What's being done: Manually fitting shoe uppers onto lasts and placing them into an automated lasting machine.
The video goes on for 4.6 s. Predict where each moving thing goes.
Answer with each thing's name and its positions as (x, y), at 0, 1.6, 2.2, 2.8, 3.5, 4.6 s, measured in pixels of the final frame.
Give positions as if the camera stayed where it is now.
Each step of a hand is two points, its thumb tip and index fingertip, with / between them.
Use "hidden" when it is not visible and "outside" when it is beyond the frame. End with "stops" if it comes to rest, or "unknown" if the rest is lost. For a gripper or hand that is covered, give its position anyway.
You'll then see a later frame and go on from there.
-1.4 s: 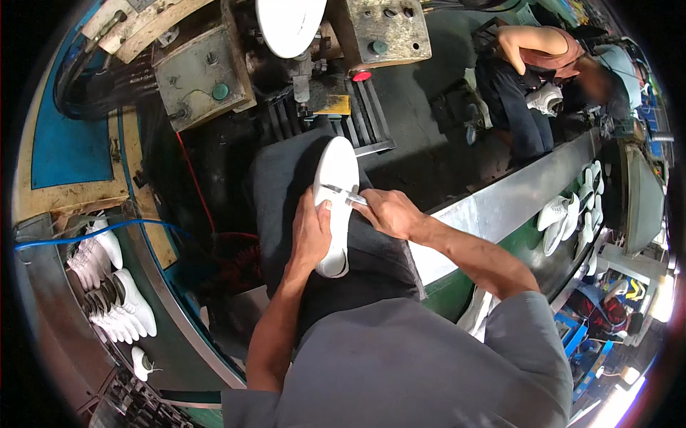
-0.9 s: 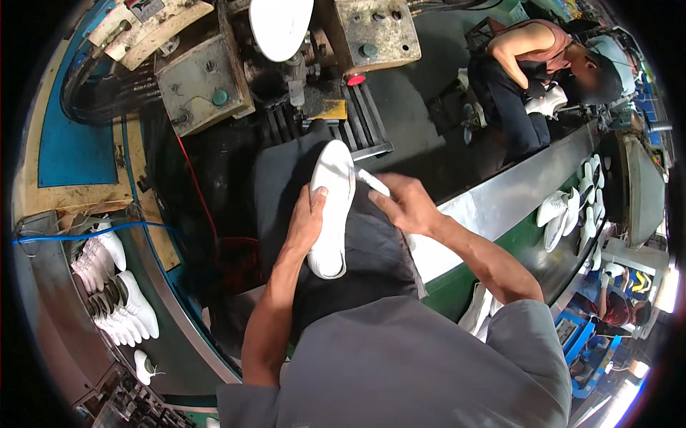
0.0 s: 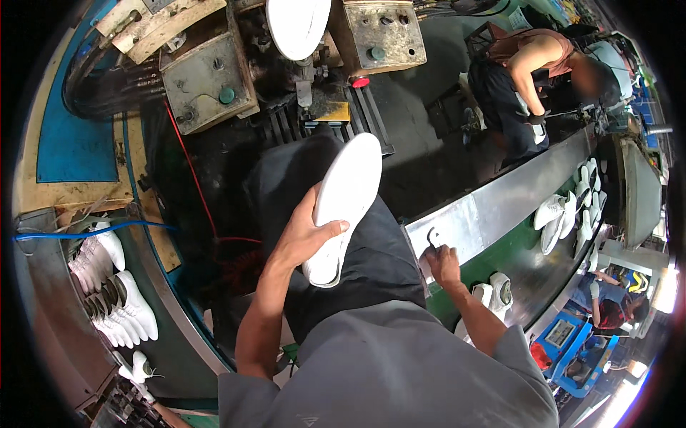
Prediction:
white shoe on last: (343, 208) (333, 206) outside outside outside outside
white shoe on last: (298, 24) (298, 24) (250, 47) (232, 225) (255, 207) (249, 186)
metal lasting pliers: (434, 244) (439, 261) stops
left hand: (345, 225)/(332, 184) (278, 156)/(278, 146) (212, 56)/(234, 31) (208, 247)/(215, 213) (235, 229)/(235, 197) (242, 220)/(223, 189)
right hand: (428, 258)/(441, 253) (360, 264)/(342, 232) (346, 38)/outside (307, 38)/outside (290, 43)/(287, 1) outside

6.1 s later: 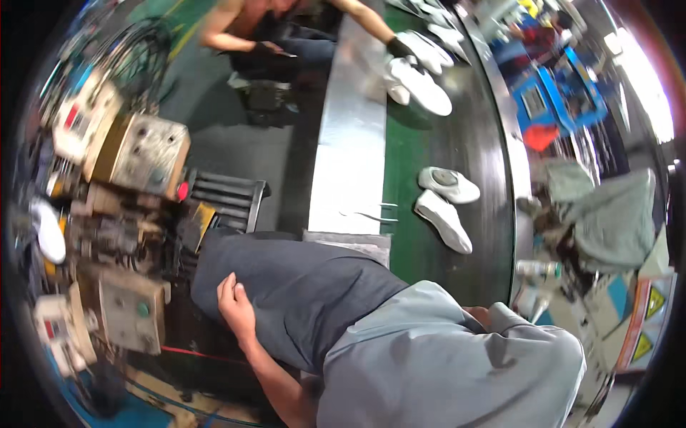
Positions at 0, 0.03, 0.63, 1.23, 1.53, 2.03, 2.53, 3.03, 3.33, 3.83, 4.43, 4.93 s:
white shoe on last: (48, 231) (48, 231) (48, 231) (48, 231) (48, 231) (48, 231) (48, 231) (48, 231) (48, 231) (90, 231) (119, 368) (181, 393)
white shoe on last: hidden hidden (426, 294) (366, 205) (244, 289) (240, 331) (236, 324) (237, 327) (238, 311) (218, 195) (72, 216) (78, 216)
left hand: (239, 283)/(234, 271) (236, 285)/(232, 273) (240, 269)/(238, 257) (303, 201)/(286, 174) (186, 292)/(184, 288) (210, 342)/(212, 341) (211, 334)/(212, 330) (207, 334)/(208, 325) (201, 317)/(204, 309) (85, 238)/(94, 228) (162, 399)/(153, 352) (213, 394)/(197, 369)
right hand: (455, 297)/(460, 288) (450, 304)/(455, 295) (427, 306)/(449, 293) (366, 209)/(369, 180) (270, 298)/(228, 262) (290, 320)/(260, 341) (288, 317)/(255, 336) (284, 331)/(244, 344) (285, 320)/(248, 327) (267, 227)/(234, 211) (109, 234)/(81, 226) (114, 237)/(87, 223)

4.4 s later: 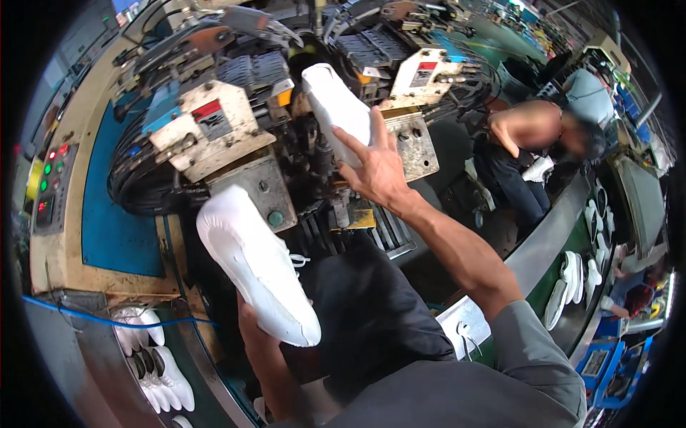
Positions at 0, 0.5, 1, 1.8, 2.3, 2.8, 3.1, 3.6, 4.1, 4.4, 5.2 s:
white shoe on last: (257, 265) (284, 333) (307, 339) (314, 290) (319, 276) (296, 328) (244, 401) hidden hidden hidden outside
white shoe on last: (339, 113) (343, 121) (336, 128) (312, 92) (310, 79) (314, 92) stops
white shoe on last: (499, 373) (499, 373) (499, 373) (499, 373) (499, 373) (499, 373) (499, 373) (499, 373) (487, 381) (493, 354) (337, 331)
left hand: (232, 310)/(257, 265) (273, 349)/(270, 314) (299, 355)/(290, 319) (327, 326)/(296, 282) (325, 309)/(304, 267) (319, 348)/(270, 318) (260, 405)/(223, 402) (211, 365)/(206, 356) (358, 291)/(360, 277) (444, 306)/(452, 294) (298, 311)/(298, 302)
right hand: (347, 167)/(335, 130) (345, 173)/(340, 136) (335, 182)/(328, 143) (303, 124)/(301, 86) (299, 109)/(301, 72) (288, 277)/(276, 266) (363, 271)/(358, 264) (508, 268)/(507, 261) (478, 395)/(501, 387) (497, 360)/(495, 356) (379, 363)/(345, 357)

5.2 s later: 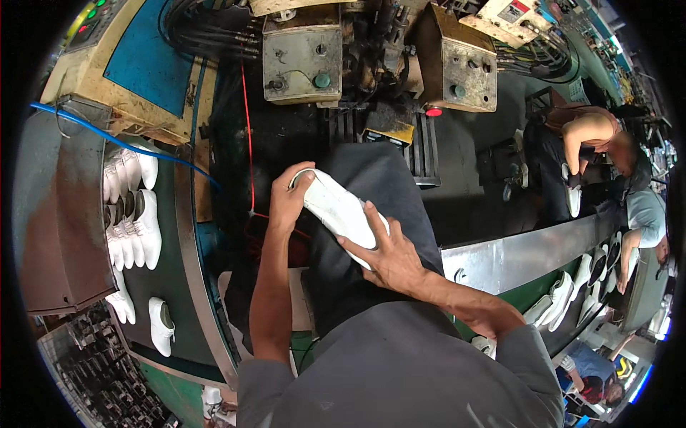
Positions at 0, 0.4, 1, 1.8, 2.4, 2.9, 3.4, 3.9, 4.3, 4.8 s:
white shoe on last: outside outside outside outside outside outside outside (413, 22) (293, 80) (320, 136)
white shoe on last: (341, 216) (343, 215) (352, 229) (339, 206) (333, 205) (330, 207) (439, 183) (500, 58) (429, 4) (420, 6)
left hand: (311, 174)/(313, 167) (306, 172)/(315, 165) (324, 182)/(312, 164) (323, 181)/(310, 171) (299, 168)/(302, 164) (292, 172)/(299, 167) (345, 61)/(346, 65) (406, 11)/(407, 11) (272, 132)/(274, 96) (311, 187)/(292, 136)
right hand: (371, 268)/(340, 241) (371, 268)/(342, 241) (350, 263)/(349, 224) (376, 265)/(341, 235) (379, 251)/(342, 228) (362, 258)/(326, 230) (428, 237)/(436, 202) (484, 129)/(492, 86) (419, 51)/(421, 16) (397, 56)/(408, 19)

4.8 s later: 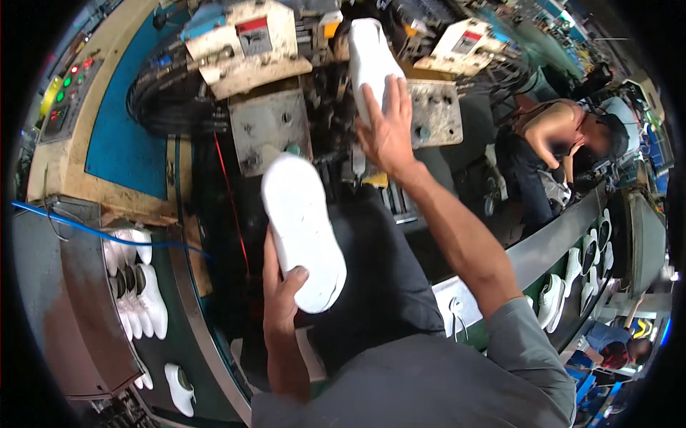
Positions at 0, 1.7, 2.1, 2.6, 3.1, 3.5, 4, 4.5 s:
white shoe on last: (303, 232) (384, 269) (382, 272) (379, 272) (374, 274) (370, 277) (359, 289) (202, 346)
white shoe on last: (375, 68) (376, 85) stops
metal lasting pliers: (457, 317) (463, 314) (433, 230) (406, 226) (392, 235) (384, 232) (378, 255) (462, 245)
left hand: (304, 273)/(278, 223) (381, 285)/(365, 246) (381, 285)/(359, 249) (378, 283)/(354, 248) (375, 284)/(350, 253) (373, 278)/(348, 248) (369, 283)/(346, 255) (226, 355)/(193, 350)
right hand: (360, 123)/(366, 85) (451, 323)/(459, 316) (422, 255)/(420, 221) (413, 246)/(419, 234) (404, 247)/(408, 236) (405, 234)/(409, 224) (407, 257)/(405, 246) (456, 250)/(457, 253)

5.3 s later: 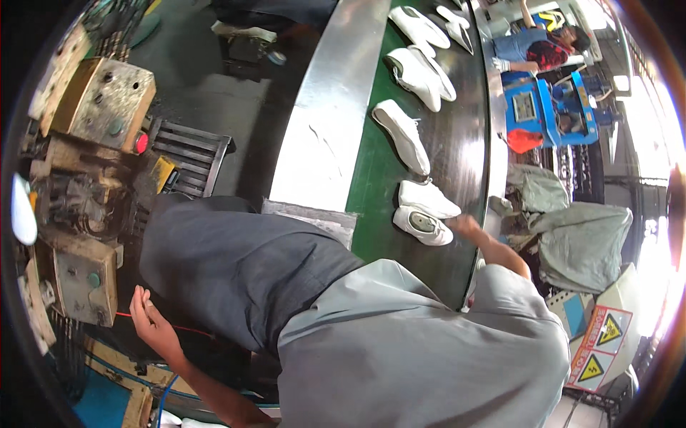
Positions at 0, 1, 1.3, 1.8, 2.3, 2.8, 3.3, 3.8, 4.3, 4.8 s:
white shoe on last: (422, 225) (310, 169) (223, 243) (218, 255) (221, 243) (218, 249) (220, 250) (205, 333) (218, 305) (193, 319)
left hand: (147, 300)/(140, 284) (243, 171)/(212, 133) (179, 222)/(151, 200) (159, 258)/(158, 252) (159, 236)/(150, 222) (174, 247)/(151, 247) (173, 245)/(151, 248) (165, 347)/(157, 341) (187, 322)/(172, 313) (172, 338)/(166, 336)
right hand: (453, 225)/(456, 212) (340, 157)/(301, 163) (228, 213)/(204, 232) (174, 233)/(181, 235) (164, 245)/(159, 235) (171, 242)/(162, 227) (184, 253)/(161, 234) (238, 330)/(190, 327) (179, 307)/(172, 290) (244, 316)/(212, 341)

